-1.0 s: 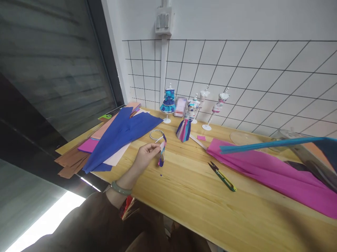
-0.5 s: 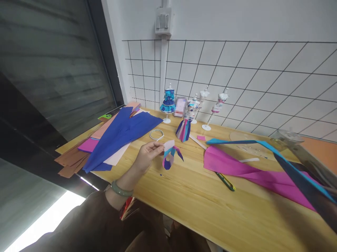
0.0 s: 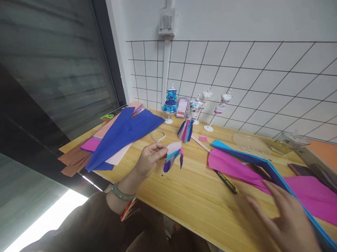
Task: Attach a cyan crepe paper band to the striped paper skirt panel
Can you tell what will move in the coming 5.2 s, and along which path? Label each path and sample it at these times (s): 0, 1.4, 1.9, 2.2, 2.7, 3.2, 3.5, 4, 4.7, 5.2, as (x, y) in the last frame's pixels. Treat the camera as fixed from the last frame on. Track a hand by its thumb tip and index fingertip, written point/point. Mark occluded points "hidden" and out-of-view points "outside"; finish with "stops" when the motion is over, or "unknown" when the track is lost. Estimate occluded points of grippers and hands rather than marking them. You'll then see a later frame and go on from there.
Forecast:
striped paper skirt panel: (173, 155) (184, 179) (187, 174) (186, 173) (185, 169) (183, 172) stops
left hand: (168, 150)/(167, 149) (165, 155)/(164, 157) (162, 157)/(162, 157) (161, 158)/(161, 158) (158, 158)/(159, 159) (155, 164)/(157, 165) (151, 165)/(157, 157) (158, 166)/(163, 163) (134, 167)/(137, 167) (133, 158)/(134, 159)

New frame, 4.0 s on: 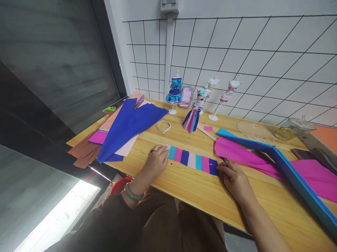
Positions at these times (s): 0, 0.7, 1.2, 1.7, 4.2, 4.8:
cyan crepe paper band: (275, 154) (275, 154) (275, 154) (275, 154) (226, 194) (217, 188)
left hand: (167, 156)/(171, 152) (143, 157)/(147, 157) (141, 149)/(143, 149) (142, 152)/(143, 154) (190, 178)/(189, 180) (167, 162)/(170, 158)
right hand: (221, 171)/(215, 170) (237, 169)/(231, 169) (239, 169)/(233, 168) (239, 168)/(233, 168) (293, 228)/(280, 203) (253, 220)/(246, 209)

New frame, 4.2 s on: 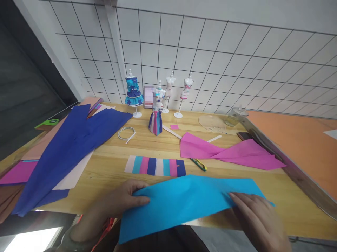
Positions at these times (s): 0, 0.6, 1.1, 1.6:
cyan crepe paper band: (192, 199) (184, 193) (172, 193) (173, 195)
left hand: (150, 199)/(153, 197) (127, 183)/(133, 174) (111, 180)/(118, 171) (108, 179)/(113, 171)
right hand: (244, 215)/(233, 198) (217, 214)/(212, 204) unknown

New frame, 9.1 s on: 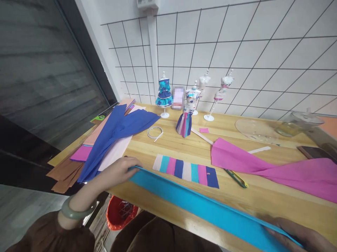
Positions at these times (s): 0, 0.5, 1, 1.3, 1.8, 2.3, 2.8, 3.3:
cyan crepe paper band: (203, 205) (180, 201) (179, 198) (179, 199) (178, 199) (176, 197) stops
magenta crepe paper sheet: (269, 170) (269, 170) (269, 170) (269, 170) (269, 170) (284, 170) (302, 154) (267, 163)
left hand: (140, 168)/(143, 169) (121, 167)/(121, 162) (124, 166)/(121, 164) (123, 166)/(123, 164) (122, 165)/(122, 163) stops

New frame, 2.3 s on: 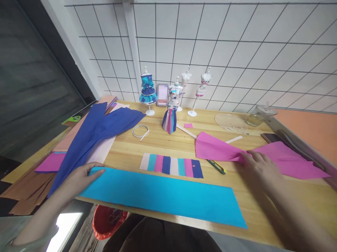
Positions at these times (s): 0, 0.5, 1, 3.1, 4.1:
magenta crepe paper sheet: (253, 155) (265, 140) (241, 151) (240, 156) (240, 156)
right hand: (241, 163)/(241, 156) (262, 143)/(264, 138) (235, 157)/(233, 151) unknown

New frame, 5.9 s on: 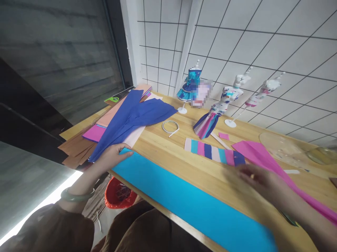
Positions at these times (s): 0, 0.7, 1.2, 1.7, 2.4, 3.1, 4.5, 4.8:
cyan crepe paper band: (184, 201) (187, 197) (191, 177) (185, 174) (186, 174) (187, 175) (191, 179) (191, 180)
left hand: (134, 152)/(133, 152) (137, 147)/(133, 147) (149, 144)/(148, 136) (159, 171)/(161, 166) (161, 170)/(160, 171) (164, 165)/(162, 166) (151, 149)/(146, 151) unknown
right hand: (238, 174)/(236, 172) (257, 230)/(267, 236) (266, 214)/(257, 203) (264, 233)/(249, 219) (261, 229)/(250, 220) (259, 208)/(253, 206) (267, 210)/(262, 200) (266, 210)/(263, 201)

